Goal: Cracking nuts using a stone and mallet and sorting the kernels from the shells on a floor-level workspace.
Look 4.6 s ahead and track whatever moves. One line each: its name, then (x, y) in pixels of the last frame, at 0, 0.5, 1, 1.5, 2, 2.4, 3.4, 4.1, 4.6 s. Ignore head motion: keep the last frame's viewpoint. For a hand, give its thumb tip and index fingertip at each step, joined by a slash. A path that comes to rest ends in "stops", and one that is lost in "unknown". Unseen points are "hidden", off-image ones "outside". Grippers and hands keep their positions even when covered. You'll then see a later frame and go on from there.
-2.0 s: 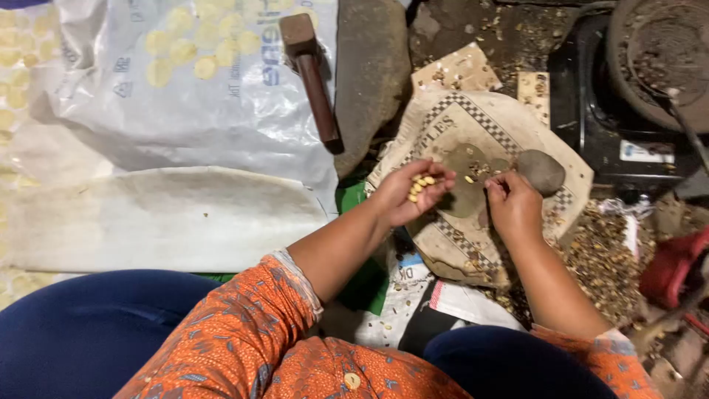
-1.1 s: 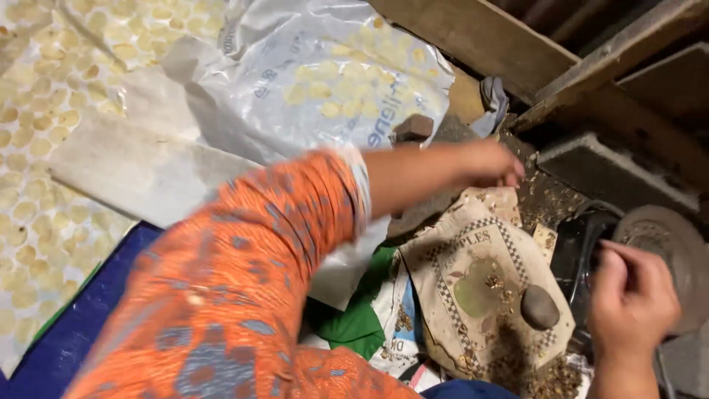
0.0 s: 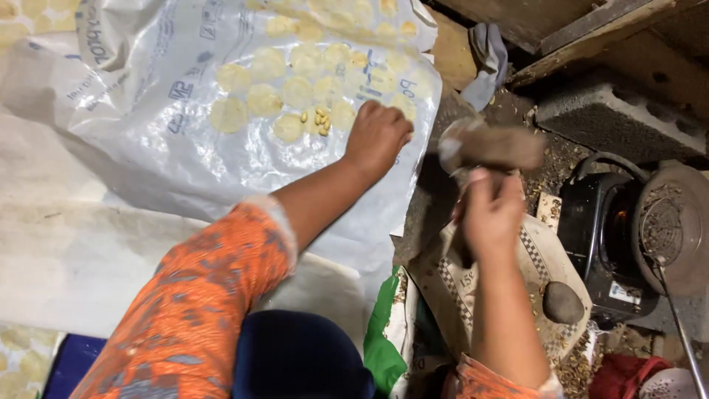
wooden-handled mallet: (490, 166) (446, 149) (471, 127) (441, 143) (443, 131) (463, 129) (442, 116) (397, 133) (392, 134)
left hand: (410, 137)/(407, 132) (326, 126)/(325, 118) (395, 144)/(403, 132) (323, 142)/(322, 117) (312, 140)/(307, 133) (363, 152)/(351, 143) (350, 143)/(354, 127) (293, 155)/(291, 144) (293, 152)/(289, 149)
right hand: (479, 170)/(479, 185) (426, 148)/(444, 156) (450, 139)/(472, 147) (425, 151)/(442, 161) (420, 140)/(463, 127) (440, 133)/(450, 145) (407, 129)/(430, 141) (382, 142)/(403, 147) (372, 145)/(401, 143)

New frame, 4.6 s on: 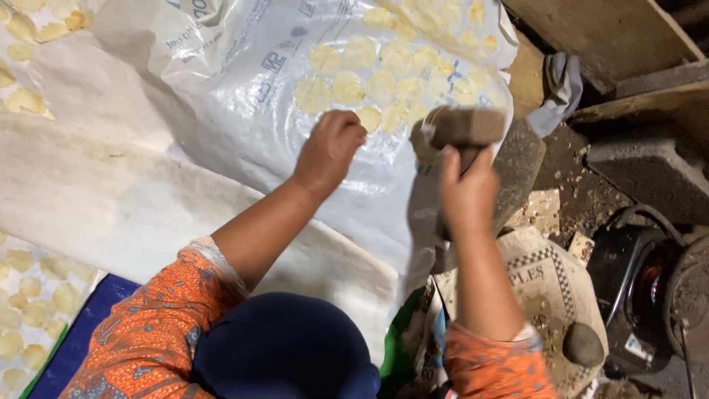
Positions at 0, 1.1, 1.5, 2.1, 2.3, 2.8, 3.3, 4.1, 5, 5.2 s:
wooden-handled mallet: (465, 144) (416, 160) (498, 149) (408, 154) (434, 136) (464, 130) (407, 127) (446, 232) (515, 234) (515, 234)
printed white plastic sheet with yellow chips: (338, 100) (338, 100) (338, 100) (338, 100) (338, 100) (338, 100) (338, 100) (356, 95) (557, 200) (557, 200)
left hand: (365, 138)/(361, 134) (362, 157)/(362, 152) (392, 143)/(396, 136) (356, 151)/(363, 148) (351, 150)/(358, 147) (368, 136)/(380, 105) (336, 116)/(337, 89) (424, 141)/(426, 93) (299, 182)/(334, 142) (313, 268)/(343, 199)
right hand: (445, 150)/(470, 154) (403, 170)/(426, 173) (460, 160)/(472, 159) (400, 166)/(427, 160) (423, 150)/(446, 153) (449, 145)/(456, 148) (398, 144)/(424, 149) (409, 244)/(427, 249) (552, 314)/(559, 302) (539, 329)/(537, 294)

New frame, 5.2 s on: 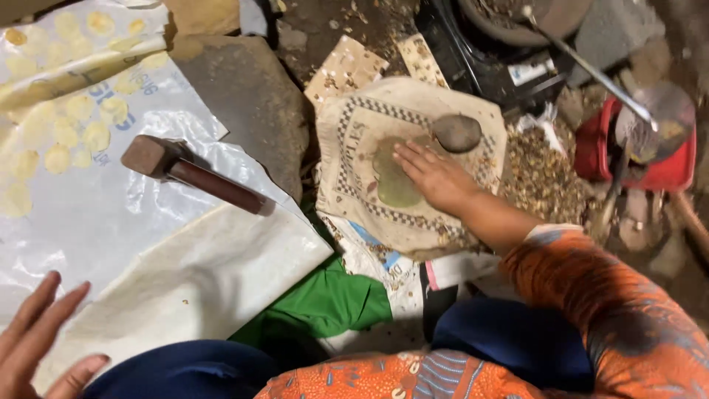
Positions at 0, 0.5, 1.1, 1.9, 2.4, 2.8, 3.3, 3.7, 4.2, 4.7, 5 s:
wire skimmer with metal handle: (563, 48) (507, 78) (518, 76) (494, 185) (695, 191) (620, 223) (602, 237) stops
perforated spatula with wooden handle: (628, 146) (628, 146) (628, 146) (628, 146) (628, 146) (628, 146) (600, 71) (531, 48) (525, 76) (541, 55) (519, 67)
scoop of dark roasted nuts: hidden (471, 31) (500, 17) (428, 146) (415, 171) (407, 189) stops
left hand: (109, 361)/(78, 294) (154, 353)/(169, 306) (356, 234)/(375, 200) (425, 190)/(378, 139) (411, 194)/(411, 178) (404, 195)/(398, 173) (402, 204)/(394, 174) (403, 206)/(396, 176) (403, 208)/(397, 180) (399, 210)/(393, 180) (391, 202)/(390, 177)
right hand: (425, 176)/(396, 154) (568, 106)/(577, 131) (554, 127)/(552, 105) (572, 264)/(559, 231) (634, 256)/(661, 234) (576, 239)/(576, 243) (564, 144)/(584, 116) (516, 112)/(521, 92) (529, 116)/(520, 109) (509, 124)/(517, 103) (500, 135)/(504, 115)

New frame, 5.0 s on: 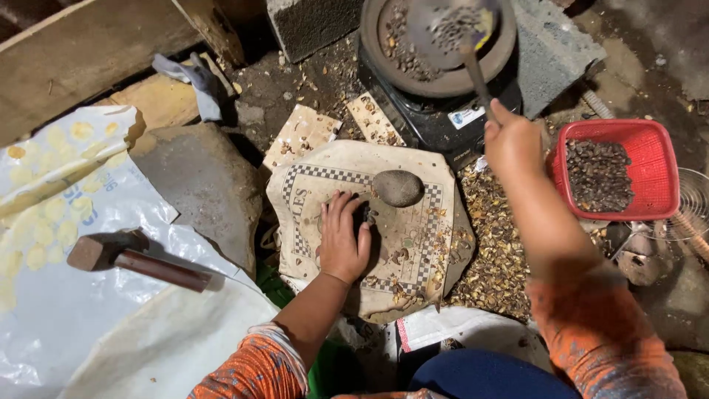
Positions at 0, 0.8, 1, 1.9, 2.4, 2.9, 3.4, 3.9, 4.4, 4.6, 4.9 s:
round grey stone: (398, 188) (409, 198) (395, 199) (371, 188) (374, 187) (358, 180) (364, 192) (375, 169) (378, 189) (346, 189) (365, 182)
perforated spatula with wooden handle: (470, 61) (452, 82) stops
left hand: (366, 224)/(361, 200) (396, 203)/(390, 198) (395, 204)/(389, 193) (382, 193)/(381, 178) (381, 191)/(376, 186) (371, 196)/(372, 183) (376, 194)/(370, 188) (371, 194)/(367, 179) (388, 192)/(383, 189) (371, 198)/(366, 185) (366, 200)/(364, 184)
right hand: (491, 128)/(493, 104) (424, 209)/(428, 181) (413, 210)/(413, 182) (392, 196)/(395, 173) (398, 195)/(403, 175) (389, 188)/(394, 162) (392, 206)/(388, 180) (392, 181)/(399, 158) (404, 202)/(411, 177) (380, 195)/(377, 177) (393, 192)/(398, 169)

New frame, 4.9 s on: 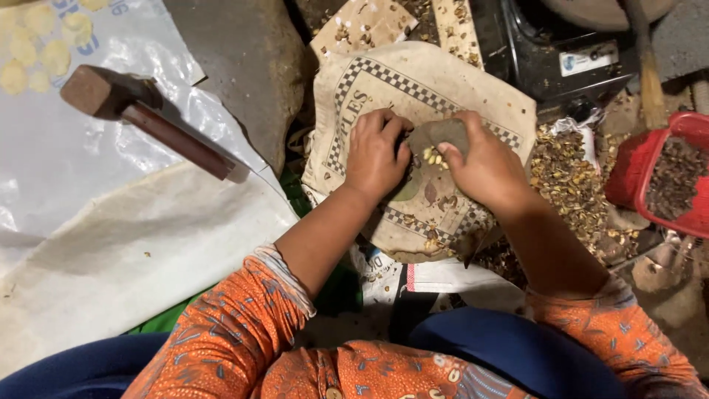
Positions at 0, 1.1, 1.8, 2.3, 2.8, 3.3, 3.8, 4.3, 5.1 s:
round grey stone: (448, 136) (439, 124) (461, 136) (442, 120) (418, 135) (431, 138) (428, 126) (422, 146) (427, 129)
left hand: (404, 148)/(407, 130) (382, 132)/(405, 113) (418, 146)/(412, 137) (400, 146)/(399, 132) (403, 147)/(396, 129) (401, 143)/(397, 135) (396, 146)/(397, 130) (390, 147)/(392, 133) (400, 141)/(398, 134)
right hand: (445, 149)/(456, 123) (433, 138)/(447, 113) (456, 145)/(470, 120) (442, 134)/(450, 108) (422, 153)/(421, 121) (428, 159)/(429, 131) (427, 144)/(434, 108) (429, 167)/(430, 136) (426, 144)/(434, 111)

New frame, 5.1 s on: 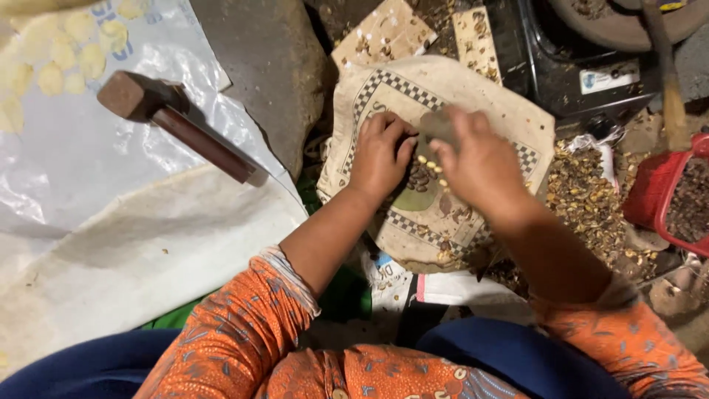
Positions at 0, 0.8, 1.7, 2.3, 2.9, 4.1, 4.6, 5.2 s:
round grey stone: (440, 130) (497, 128) (496, 142) stops
left hand: (413, 141)/(411, 134) (366, 204)/(372, 189) (291, 221)/(286, 180) (306, 206)/(308, 196) (304, 213)/(314, 188) (296, 210)/(282, 190) (302, 196)/(297, 203) (305, 182)/(299, 183)
right hand: (438, 145)/(447, 112) (484, 150)/(491, 107) (476, 160)/(493, 114) (477, 160)/(493, 115) (479, 159)/(494, 117) (483, 161)/(497, 118) (492, 155)/(495, 132) (451, 176)/(447, 172)

